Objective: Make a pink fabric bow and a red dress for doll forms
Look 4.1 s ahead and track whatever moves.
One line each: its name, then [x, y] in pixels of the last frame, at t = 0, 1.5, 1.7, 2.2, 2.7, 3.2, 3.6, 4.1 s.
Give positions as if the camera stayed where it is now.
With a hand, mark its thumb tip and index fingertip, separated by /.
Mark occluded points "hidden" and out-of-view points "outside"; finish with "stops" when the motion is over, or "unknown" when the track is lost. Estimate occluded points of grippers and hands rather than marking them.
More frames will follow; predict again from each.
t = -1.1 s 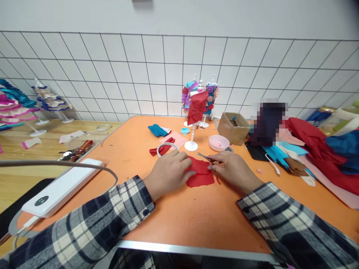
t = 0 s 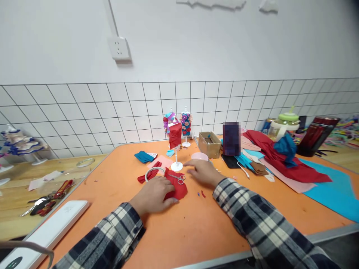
white tape strip: hidden [181, 185] [181, 180] [183, 181] [183, 181] [181, 177] [183, 179] [185, 178]
left hand: [176, 200]/[171, 196] [176, 177]/[185, 193] [182, 183]/[180, 191] [181, 185]/[181, 192] [179, 184]/[176, 173] [178, 180]/[177, 183] [179, 182]/[178, 185] [180, 185]/[180, 188]
right hand: [190, 169]/[185, 165] [191, 181]/[186, 185] [190, 178]/[185, 177] [185, 181]/[184, 181] [186, 177]/[185, 179] [186, 178]/[183, 178] [184, 180]/[185, 181] [190, 175]/[189, 177]

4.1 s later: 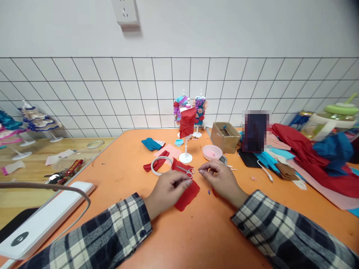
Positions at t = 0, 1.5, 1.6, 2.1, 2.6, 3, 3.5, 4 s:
white tape strip: [196, 173] [194, 181] [196, 177] [198, 173] [199, 171] [200, 168] [226, 130] [220, 130]
left hand: [189, 181]/[189, 184] [189, 185]/[195, 187] [190, 185]/[196, 187] [190, 184]/[192, 187] [188, 180]/[186, 186] [188, 177]/[186, 182] [190, 178]/[189, 184] [187, 176]/[186, 181]
right hand: [201, 171]/[200, 172] [197, 182]/[196, 181] [198, 175]/[199, 176] [202, 170]/[204, 171] [205, 168]/[206, 168] [206, 166]/[207, 168] [235, 128]/[234, 127] [226, 138]/[222, 131]

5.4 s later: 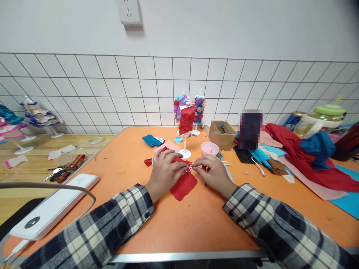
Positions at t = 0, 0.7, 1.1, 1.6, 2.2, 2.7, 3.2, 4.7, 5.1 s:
left hand: [186, 167]/[188, 166] [189, 174]/[190, 174] [190, 177]/[191, 168] [191, 181]/[193, 180] [193, 182]/[193, 182] [185, 190]/[186, 193] [184, 188]/[186, 192] [228, 193]/[222, 182] [235, 191]/[227, 179]
right hand: [194, 167]/[191, 168] [192, 173]/[188, 173] [210, 164]/[207, 162] [226, 164]/[222, 163] [228, 168]/[224, 164] [227, 163]/[227, 164] [222, 162]/[222, 164] [226, 168]/[227, 167] [227, 168]/[228, 168]

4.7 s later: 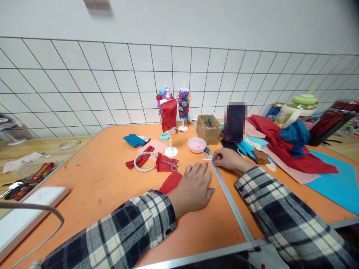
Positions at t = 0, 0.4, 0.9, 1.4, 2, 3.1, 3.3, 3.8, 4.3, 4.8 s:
red fabric piece: [171, 182] [171, 182] [171, 182] [171, 182] [171, 182] [170, 196] [170, 200] [169, 189] [173, 186] [167, 184]
left hand: [216, 190]/[210, 179] [222, 186]/[214, 175] [222, 189]/[212, 175] [222, 190]/[212, 175] [222, 190]/[210, 179] [167, 199]/[168, 194] [170, 203]/[168, 196] [172, 194]/[162, 193] [167, 187]/[167, 190] [169, 191]/[177, 175]
right hand: [214, 163]/[215, 162] [215, 164]/[216, 163] [215, 163]/[218, 162] [222, 150]/[223, 152] [217, 162]/[217, 162] [201, 152]/[202, 154] [178, 171]/[176, 170] [199, 182]/[188, 179] [205, 138]/[203, 137] [210, 118]/[208, 115]

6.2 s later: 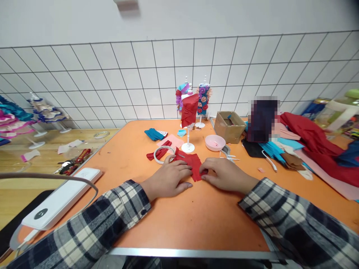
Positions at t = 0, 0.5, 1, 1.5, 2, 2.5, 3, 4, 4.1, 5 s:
red fabric piece: [194, 167] [197, 164] [197, 166] [195, 165] [197, 166] [198, 168] [197, 169] [198, 172] stops
left hand: [191, 185]/[193, 177] [202, 187]/[201, 183] [197, 176]/[197, 178] [198, 178]/[195, 178] [197, 175]/[196, 177] [197, 175]/[196, 176] [196, 175]/[195, 176] stops

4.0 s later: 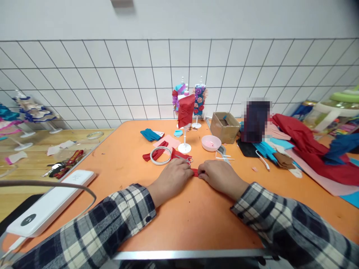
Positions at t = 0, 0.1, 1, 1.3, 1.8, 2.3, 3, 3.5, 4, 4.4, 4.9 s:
red fabric piece: [195, 173] [196, 173] [196, 175] [196, 172] [193, 175] [192, 163] [189, 164] [189, 170] [190, 195] [189, 189] [191, 168]
left hand: [193, 175]/[190, 178] [192, 175]/[190, 178] [191, 174]/[192, 176] [197, 180]/[196, 172] [193, 174]/[193, 176] [195, 172]/[189, 150] [189, 161]/[192, 161] [196, 172]/[193, 180] [201, 197]/[197, 203] [197, 189]/[199, 196] [188, 162]/[194, 162]
right hand: [203, 174]/[202, 177] [203, 175]/[201, 176] [204, 174]/[204, 178] [198, 172]/[200, 176] [198, 173]/[194, 175] [200, 166]/[198, 167] [192, 167]/[194, 169] [197, 166]/[194, 155] [194, 189]/[191, 189] [193, 183]/[188, 179] [189, 177]/[185, 166]

